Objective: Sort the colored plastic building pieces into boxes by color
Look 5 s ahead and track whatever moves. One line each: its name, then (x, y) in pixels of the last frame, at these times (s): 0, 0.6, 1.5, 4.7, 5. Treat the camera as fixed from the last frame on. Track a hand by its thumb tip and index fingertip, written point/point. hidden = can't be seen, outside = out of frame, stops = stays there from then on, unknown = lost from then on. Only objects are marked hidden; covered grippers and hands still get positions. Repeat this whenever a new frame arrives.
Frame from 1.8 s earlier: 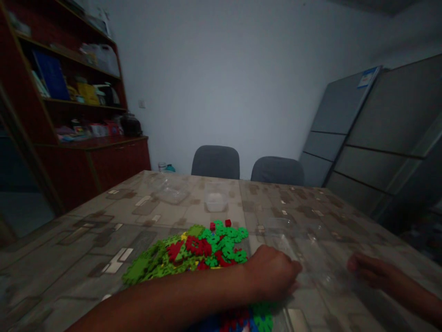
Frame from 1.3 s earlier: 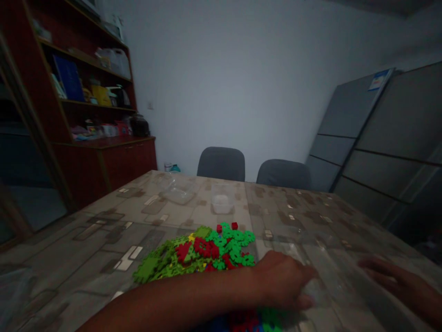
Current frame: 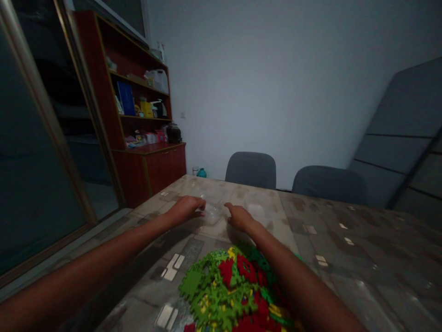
small clear plastic box: (200, 199) (211, 170) (337, 223) (364, 241) (364, 241)
small clear plastic box: (214, 214) (209, 220) (375, 252) outside outside
left hand: (203, 213)/(202, 211) (200, 179)/(198, 182) (325, 234)/(324, 225) outside/(222, 323) (308, 289)/(319, 274)
right hand: (222, 219)/(224, 211) (216, 223)/(218, 215) (402, 256)/(382, 251) outside outside/(436, 276)

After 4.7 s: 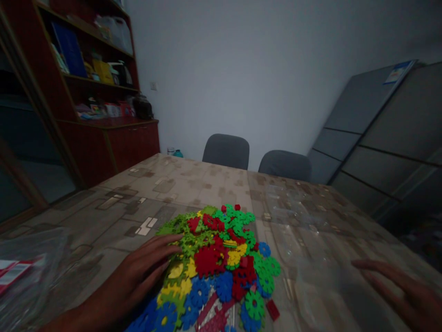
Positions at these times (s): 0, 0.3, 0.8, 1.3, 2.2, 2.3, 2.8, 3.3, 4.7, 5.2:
pile of colored plastic building pieces: (211, 263) (211, 263) (211, 263) (211, 263) (211, 236) (211, 236) (211, 229) (219, 256) (208, 265) (205, 263)
small frosted plastic box: (282, 217) (282, 217) (278, 210) (277, 211) (269, 206) (269, 206) (269, 206) (264, 204) (263, 212) (263, 212)
left hand: (166, 263)/(184, 252) (247, 227)/(256, 218) (288, 219)/(288, 212) (282, 212)/(282, 206) (251, 306)/(257, 281) (248, 303)/(253, 279) (256, 279)/(252, 257) (274, 219)/(272, 210) outside/(182, 303) (173, 269)/(184, 241)
right hand: (364, 276)/(352, 267) (334, 232)/(328, 219) (321, 231)/(315, 218) (323, 223)/(317, 216) (302, 227)/(292, 211) (300, 226)/(292, 211) (299, 223)/(287, 211) (308, 226)/(299, 216) unknown

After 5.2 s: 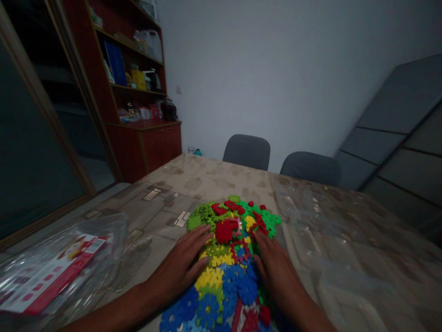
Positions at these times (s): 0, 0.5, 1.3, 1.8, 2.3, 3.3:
pile of colored plastic building pieces: (229, 258) (236, 256) (230, 254) (233, 250) (229, 247) (228, 260)
left hand: (208, 259)/(216, 235) (206, 330)/(224, 265) (197, 276)/(213, 256) (184, 310)/(210, 259) (204, 260)/(209, 234) (182, 286)/(210, 245)

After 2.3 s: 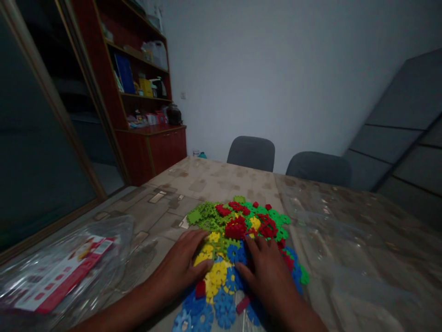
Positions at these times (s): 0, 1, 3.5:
pile of colored plastic building pieces: (235, 251) (234, 264) (234, 255)
left hand: (210, 263)/(214, 236) (187, 290)/(215, 248) (210, 275)/(210, 285)
right hand: (240, 263)/(242, 240) (286, 317)/(276, 271) (271, 285)/(258, 271)

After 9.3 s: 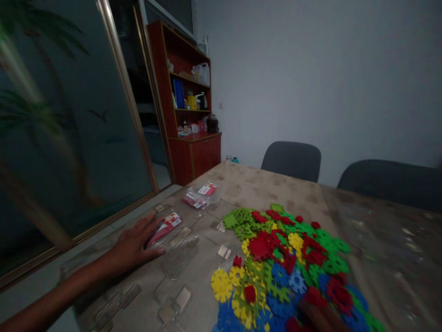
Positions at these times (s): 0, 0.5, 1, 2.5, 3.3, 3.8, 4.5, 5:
pile of colored plastic building pieces: (283, 272) (283, 272) (277, 279) (281, 287) (270, 271) (263, 270) (262, 276) (264, 277)
long clear lid with red and white label: (155, 235) (167, 226) stops
left hand: (160, 248)/(161, 220) (216, 214)/(219, 202) (245, 216)/(248, 214) (257, 304)/(266, 249) (287, 210)/(287, 203) (281, 210)/(281, 209) (279, 206)/(279, 222) (269, 209)/(267, 218)

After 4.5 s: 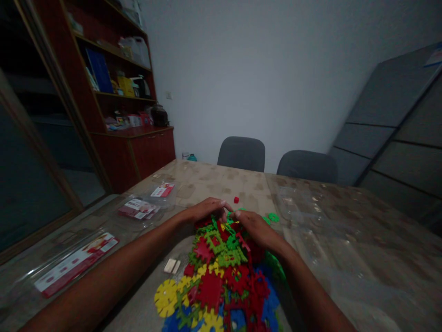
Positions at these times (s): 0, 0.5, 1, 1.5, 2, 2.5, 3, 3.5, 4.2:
pile of colored plastic building pieces: (221, 272) (222, 272) (222, 273) (222, 278) (228, 285) (227, 286) (228, 286) (226, 286) (225, 277)
left hand: (228, 202)/(231, 216) (220, 206)/(220, 215) (246, 204)/(246, 200) (213, 228)/(220, 227) (214, 297)/(216, 294) unknown
right hand: (235, 210)/(229, 225) (255, 211)/(250, 215) (254, 211)/(252, 226) (264, 245)/(258, 237) outside/(257, 307) (273, 306)/(252, 271) outside outside (259, 272)/(250, 254)

